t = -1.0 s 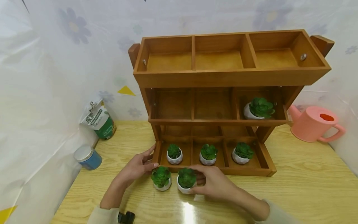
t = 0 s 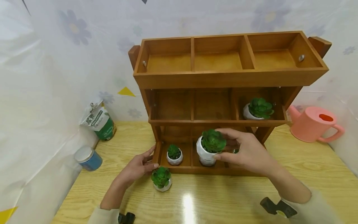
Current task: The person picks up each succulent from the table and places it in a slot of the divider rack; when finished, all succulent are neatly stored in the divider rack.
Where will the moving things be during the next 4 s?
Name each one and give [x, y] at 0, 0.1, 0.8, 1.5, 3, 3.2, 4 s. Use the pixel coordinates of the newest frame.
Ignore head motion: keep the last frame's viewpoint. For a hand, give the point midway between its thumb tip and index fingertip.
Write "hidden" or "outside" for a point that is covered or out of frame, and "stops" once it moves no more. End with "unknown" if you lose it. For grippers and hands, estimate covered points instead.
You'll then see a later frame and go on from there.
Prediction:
green succulent in white pot: [211, 144] [214, 139] [219, 107] [216, 107] stops
right hand: [214, 145] [217, 139] [222, 108] [221, 108] [229, 107] [228, 115] [198, 157]

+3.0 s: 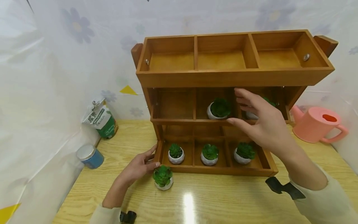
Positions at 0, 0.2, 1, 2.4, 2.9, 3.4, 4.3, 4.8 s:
green succulent in white pot: [163, 177] [163, 177] [163, 177] [163, 177] [161, 179] [162, 180] [168, 176] [176, 161]
right hand: [232, 106] [231, 115] [200, 157] [171, 179] [166, 180] [163, 183] [168, 178] [177, 163]

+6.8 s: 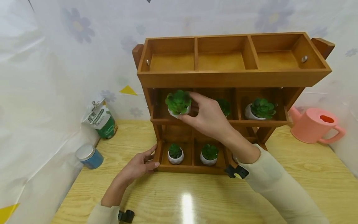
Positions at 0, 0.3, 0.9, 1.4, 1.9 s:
green succulent in white pot: [179, 104] [175, 104] [170, 107] stops
right hand: [181, 107] [177, 107] [174, 107] [171, 108] [173, 103]

